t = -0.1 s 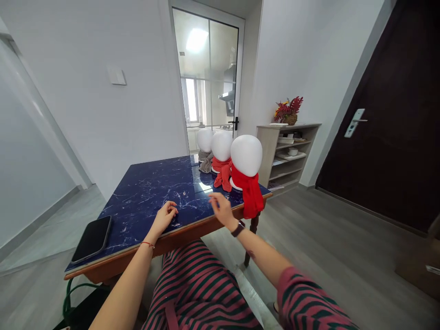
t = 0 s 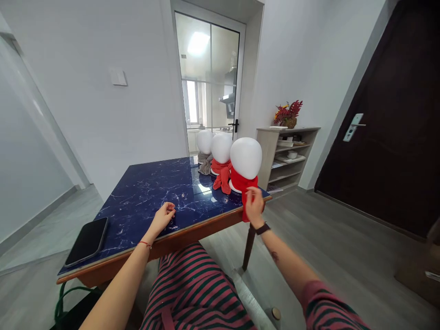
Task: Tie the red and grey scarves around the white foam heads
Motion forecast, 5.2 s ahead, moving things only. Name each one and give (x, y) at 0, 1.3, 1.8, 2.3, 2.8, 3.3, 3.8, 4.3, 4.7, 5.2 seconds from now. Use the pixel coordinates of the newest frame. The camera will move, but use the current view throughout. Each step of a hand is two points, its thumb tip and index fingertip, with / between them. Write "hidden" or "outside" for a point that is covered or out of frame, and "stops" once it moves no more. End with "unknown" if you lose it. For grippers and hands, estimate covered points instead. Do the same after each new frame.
white foam head: (245, 160) (248, 163) (229, 152) (165, 155) stops
bright red scarf: (245, 188) (244, 188) (219, 184) (167, 173) (168, 176) (164, 170) stops
left hand: (175, 210)/(174, 207) (242, 190)/(233, 180) (215, 184)/(210, 168) (162, 182)/(164, 175) (161, 182)/(164, 181) (163, 184)/(166, 181) (162, 185)/(163, 184) (155, 185)/(155, 186) (154, 186)/(154, 184) (160, 188)/(162, 185)
right hand: (251, 192)/(248, 189) (255, 182)/(255, 184) (238, 173)/(237, 172) unknown

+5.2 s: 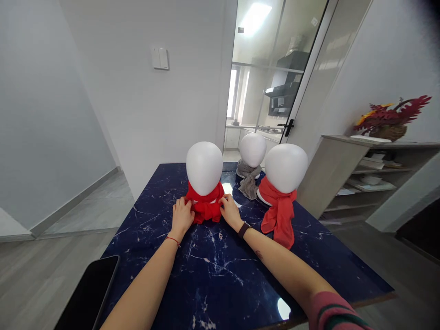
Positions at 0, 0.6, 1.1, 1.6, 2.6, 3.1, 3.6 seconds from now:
bright red scarf: (206, 204) (205, 201) (205, 202) (198, 198) (201, 200) (190, 179) (237, 192)
left hand: (190, 211)/(193, 205) (171, 204)/(175, 201) (194, 205)/(192, 202) (198, 207)/(196, 199) (195, 209)/(195, 200) stops
right hand: (223, 206)/(218, 204) (240, 192)/(235, 193) unknown

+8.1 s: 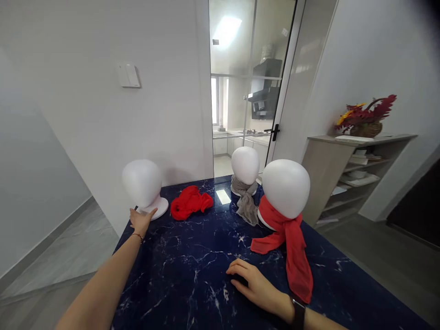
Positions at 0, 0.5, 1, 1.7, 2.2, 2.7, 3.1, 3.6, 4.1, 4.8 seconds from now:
white foam head: (285, 191) (285, 191) (287, 191) (218, 220) (193, 223) stops
coral red scarf: (288, 237) (288, 237) (290, 236) (253, 280) (220, 290) (224, 287) (220, 278) (218, 269) (216, 262) (210, 257)
left hand: (157, 208)/(135, 207) (191, 240)/(179, 229) (214, 259)/(215, 243) (223, 256)/(211, 231) (188, 256)/(179, 236) (205, 284)/(211, 269) (199, 278)/(201, 270) (190, 279)/(191, 275) (179, 274)/(180, 275) (167, 273)/(172, 270)
right hand: (234, 280)/(225, 276) (308, 218)/(313, 216) (300, 218)/(303, 222) (251, 240)/(261, 246) (217, 252)/(219, 257) (222, 249)/(220, 248) (224, 243)/(221, 245) (227, 235)/(224, 237) (232, 228)/(229, 231) (233, 227)/(230, 227)

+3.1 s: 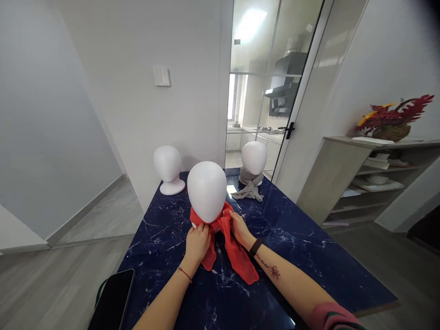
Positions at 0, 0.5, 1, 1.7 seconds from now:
coral red scarf: (223, 232) (222, 227) (221, 223) (217, 219)
left hand: (208, 232)/(209, 228) (201, 231)/(202, 230) (194, 226)/(194, 228) (186, 224)/(189, 223)
right hand: (228, 211)/(226, 213) (231, 207)/(228, 209) (236, 203)/(233, 205) (236, 203)/(234, 203)

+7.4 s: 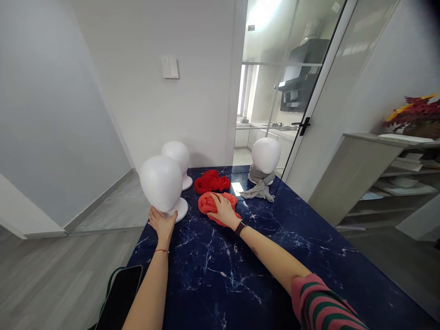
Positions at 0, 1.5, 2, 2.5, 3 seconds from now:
white foam head: (265, 159) hidden hidden hidden (264, 203)
grey scarf: (261, 185) hidden hidden hidden (255, 254)
left hand: (173, 212)/(154, 206) (218, 217)/(223, 205) (219, 216)/(224, 207) (235, 224)/(240, 215) (239, 236)/(245, 234)

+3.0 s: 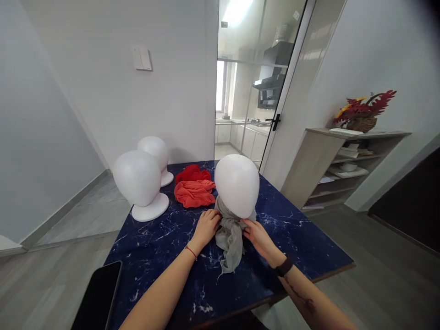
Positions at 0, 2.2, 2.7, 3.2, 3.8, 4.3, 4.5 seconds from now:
grey scarf: (230, 235) (230, 222) (218, 217) (251, 249) (263, 223) (205, 189) (191, 186)
left hand: (217, 222)/(222, 220) (226, 229)/(223, 214) (226, 229)/(223, 215) unknown
right hand: (242, 219)/(241, 218) (263, 230)/(267, 217) (237, 151)/(237, 150) (247, 198)/(245, 197) (273, 216)/(262, 209) (205, 139)/(202, 134) (193, 147)/(190, 142)

